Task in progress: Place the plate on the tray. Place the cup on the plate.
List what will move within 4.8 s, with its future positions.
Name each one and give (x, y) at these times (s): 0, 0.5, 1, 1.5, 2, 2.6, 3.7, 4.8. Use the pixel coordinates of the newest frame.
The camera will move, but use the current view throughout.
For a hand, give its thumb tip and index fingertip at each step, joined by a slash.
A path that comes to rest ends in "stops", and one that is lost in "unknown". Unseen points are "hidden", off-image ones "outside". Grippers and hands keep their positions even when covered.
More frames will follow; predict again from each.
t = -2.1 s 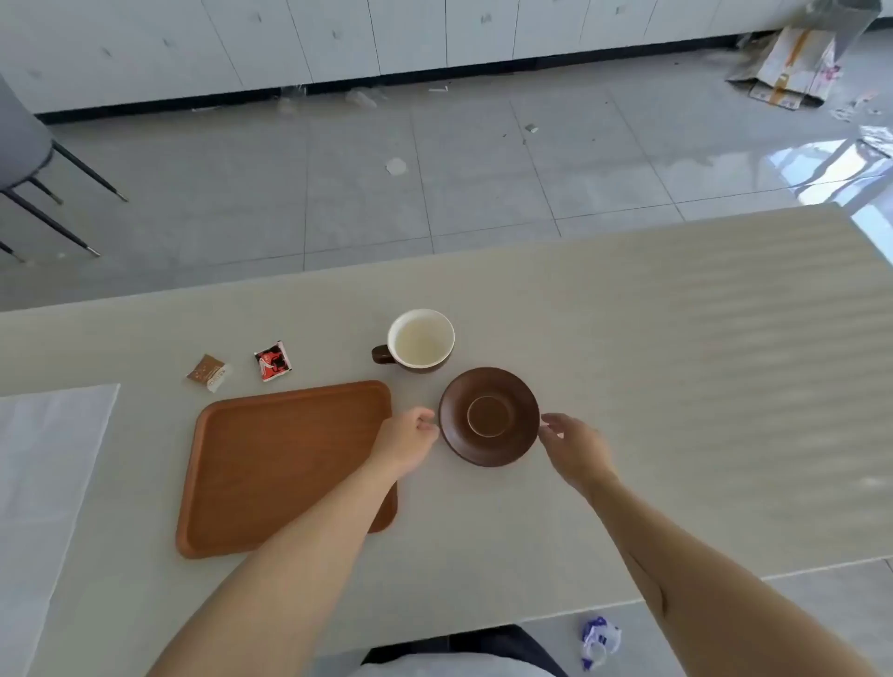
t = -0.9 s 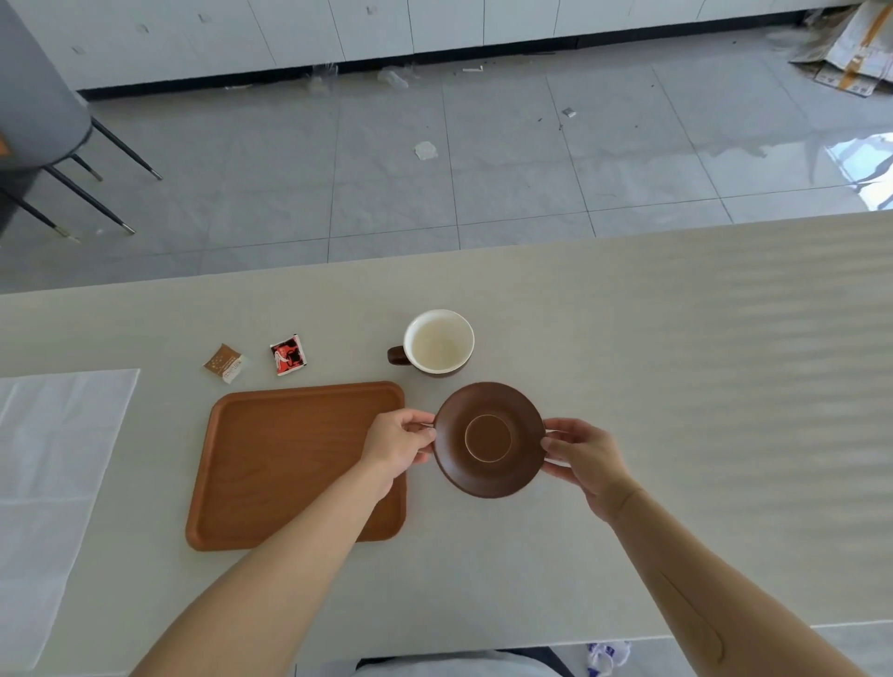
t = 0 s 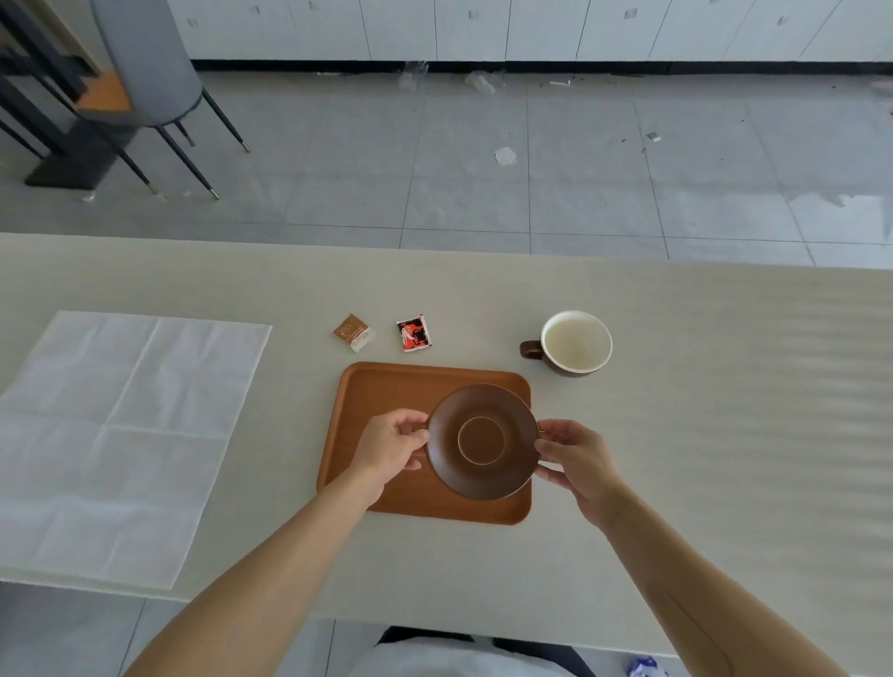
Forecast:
brown cup with white interior: (575, 345) (575, 345) (575, 345) (575, 345) (575, 345) (575, 343) (540, 341) (481, 435)
left hand: (423, 434)/(427, 421) (422, 432)/(428, 421) (423, 435)/(428, 423) (423, 436)/(427, 423) (431, 418)/(430, 410) (534, 346)/(528, 345) (498, 343)/(495, 360) (440, 433)/(439, 449)
right hand: (538, 449)/(533, 431) (533, 451)/(529, 435) (533, 455)/(529, 439) (533, 456)/(529, 440) (558, 445)/(563, 434) (576, 448)/(605, 422) stops

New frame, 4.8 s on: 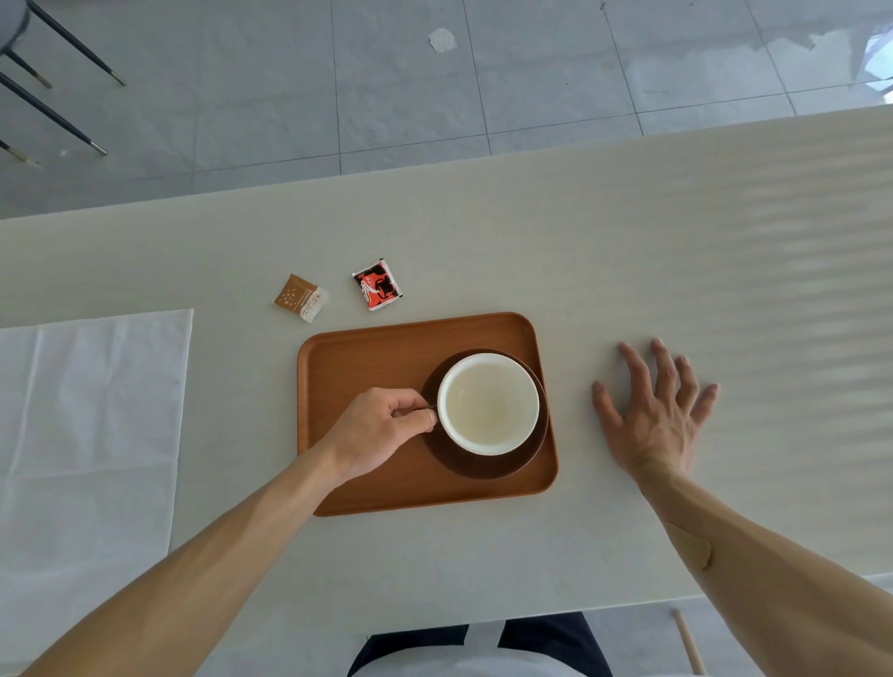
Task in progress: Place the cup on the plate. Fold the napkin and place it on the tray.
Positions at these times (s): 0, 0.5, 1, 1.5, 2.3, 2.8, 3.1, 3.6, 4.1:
left hand: (435, 411)/(438, 431) (431, 406)/(429, 414) (431, 413)/(432, 407) (431, 411)/(428, 405) (363, 501)/(352, 477) outside/(161, 650) outside outside outside
right hand: (600, 386)/(626, 351) (600, 386)/(626, 350) (600, 385)/(627, 351) (600, 386)/(628, 352) (590, 461)/(595, 418) (381, 591)/(385, 553) outside/(142, 661) outside (16, 658)/(40, 615)

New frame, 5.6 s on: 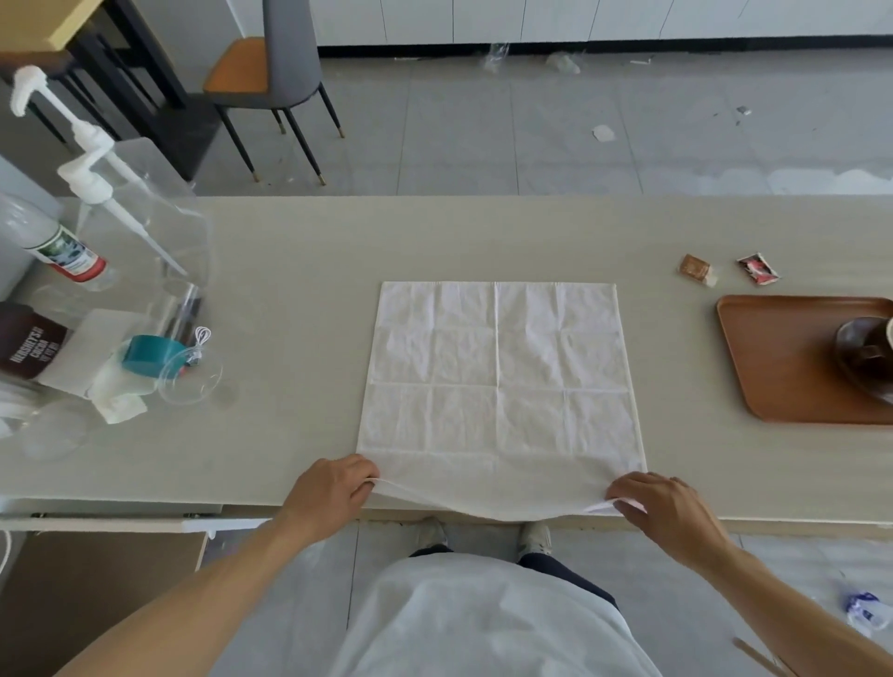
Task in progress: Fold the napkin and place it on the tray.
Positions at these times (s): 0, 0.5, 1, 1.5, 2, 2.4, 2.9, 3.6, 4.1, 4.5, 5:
white cloth napkin: (498, 394) (499, 363) (501, 344) (498, 343) (498, 344) (498, 343) (497, 332) (497, 339) stops
left hand: (366, 479)/(371, 482) (369, 396)/(371, 400) (380, 300)/(382, 296) (385, 290)/(381, 295) (383, 289)/(377, 295) (385, 290)/(377, 296) (407, 295)/(400, 295) (424, 362)/(406, 334) (490, 323)/(483, 295) (454, 311)/(448, 287) (411, 305)/(401, 283)
right hand: (621, 506)/(613, 498) (634, 392)/(635, 388) (613, 297)/(614, 293) (596, 285)/(598, 284) (598, 283)/(601, 285) (598, 280)/(602, 283) (575, 293)/(580, 270) (576, 352)/(602, 327) (513, 312)/(520, 283) (547, 298)/(564, 274) (566, 304)/(584, 277)

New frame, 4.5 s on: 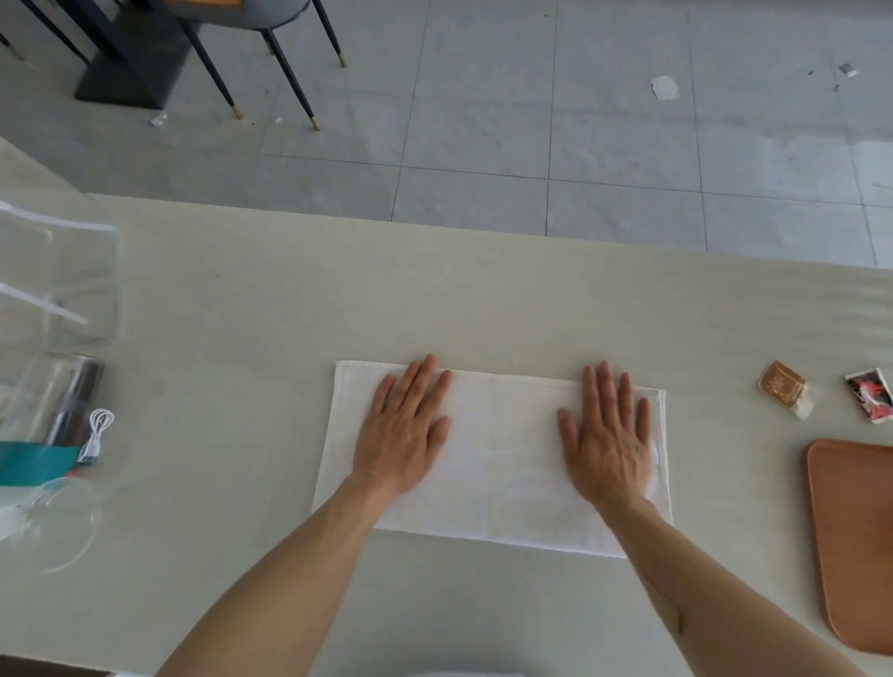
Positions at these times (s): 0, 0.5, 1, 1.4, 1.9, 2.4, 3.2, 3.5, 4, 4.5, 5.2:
white cloth napkin: (494, 456) (491, 460) (486, 458) (487, 460) (550, 495) (612, 481) (591, 470) (588, 473) (572, 469) (571, 468) (579, 470)
left hand: (440, 414)/(436, 372) (382, 400)/(373, 361) (359, 414)/(323, 375) (331, 451)/(326, 460) (449, 455)/(436, 439) (648, 467)/(637, 454) (656, 492)/(651, 474) (585, 473)/(585, 443) (543, 454)/(522, 404) (559, 434)/(551, 385) (571, 471)/(558, 421)
right hand: (569, 411)/(597, 372) (594, 426)/(625, 384) (627, 520)/(663, 474) (657, 532)/(681, 483) (706, 554)/(718, 498) (700, 551)/(714, 495) (701, 551)/(713, 496) (672, 502)/(667, 462) (607, 456)/(625, 412) (589, 426)/(596, 386) (597, 472)/(603, 422)

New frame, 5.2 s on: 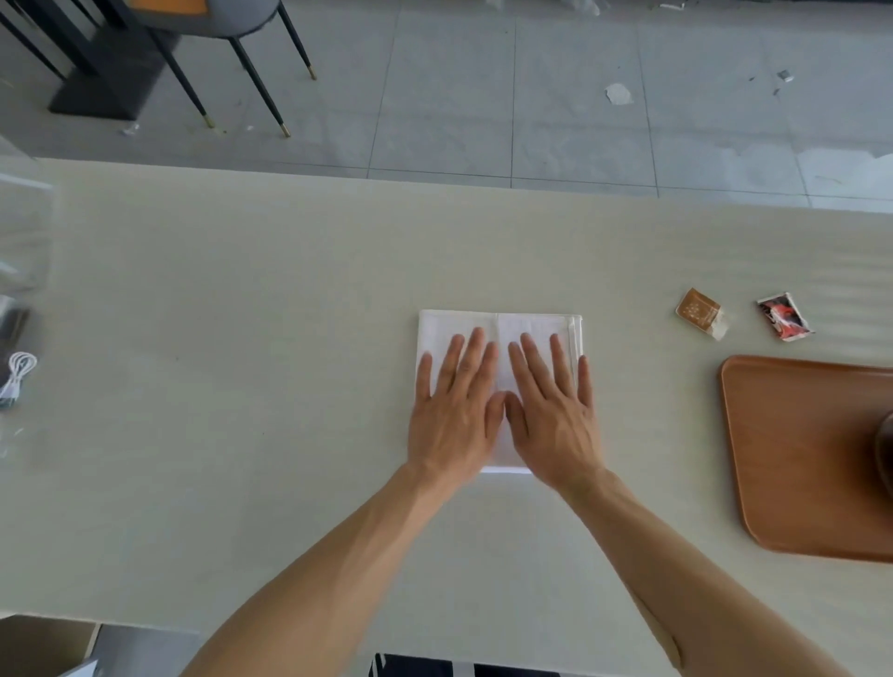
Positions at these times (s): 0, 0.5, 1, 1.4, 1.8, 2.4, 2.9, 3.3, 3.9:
white cloth napkin: (500, 391) (500, 396) (502, 395) (501, 395) (502, 394) (506, 432) stops
left hand: (491, 390)/(479, 346) (450, 432)/(432, 384) (442, 357)/(436, 343) (435, 334)/(428, 306) (429, 324)/(426, 318) (413, 434)/(407, 431) (398, 460)/(396, 467) (484, 426)/(483, 396) (461, 440)/(442, 390)
right hand: (516, 391)/(523, 345) (548, 428)/(568, 382) (556, 363)/(561, 324) (540, 352)/(544, 305) (567, 326)/(556, 313) (589, 448)/(580, 435) (577, 479)/(576, 465) (528, 427)/(524, 393) (548, 444)/(566, 392)

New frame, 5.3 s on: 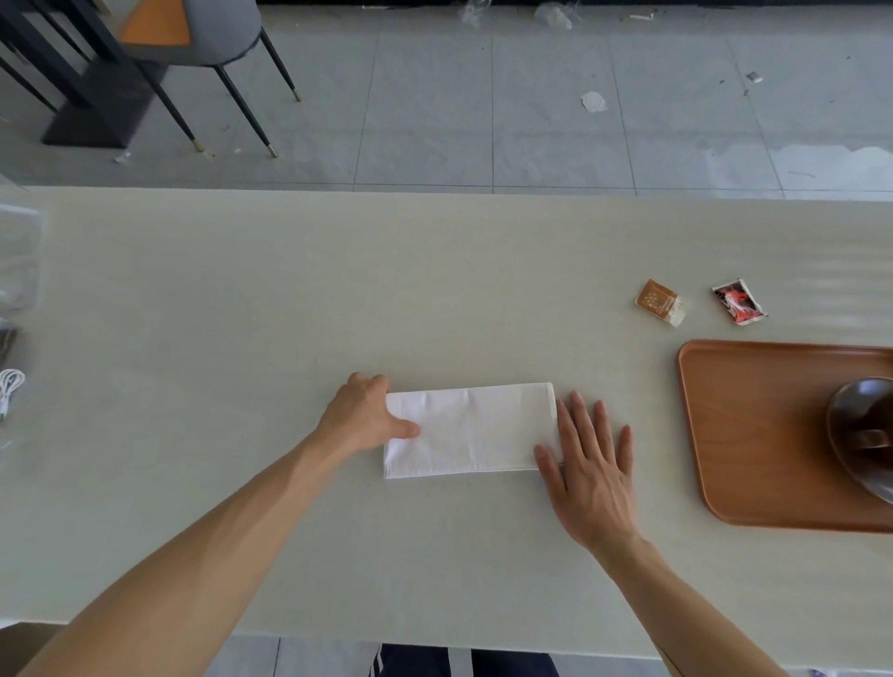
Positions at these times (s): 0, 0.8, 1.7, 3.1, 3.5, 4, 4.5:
white cloth napkin: (470, 430) (527, 424) (524, 424) (519, 426) (509, 429) (534, 443) (602, 495)
left hand: (415, 428)/(381, 405) (517, 413)/(496, 386) (495, 398)/(504, 381) (512, 431)/(495, 386) (503, 448)/(458, 417) (511, 466)/(494, 456) (572, 461)/(575, 433)
right hand: (545, 446)/(565, 403) (572, 468)/(577, 428) (604, 440)/(597, 398) (527, 429)/(531, 382) (519, 429)/(517, 367) (550, 443)/(554, 418) (625, 514)/(628, 455)

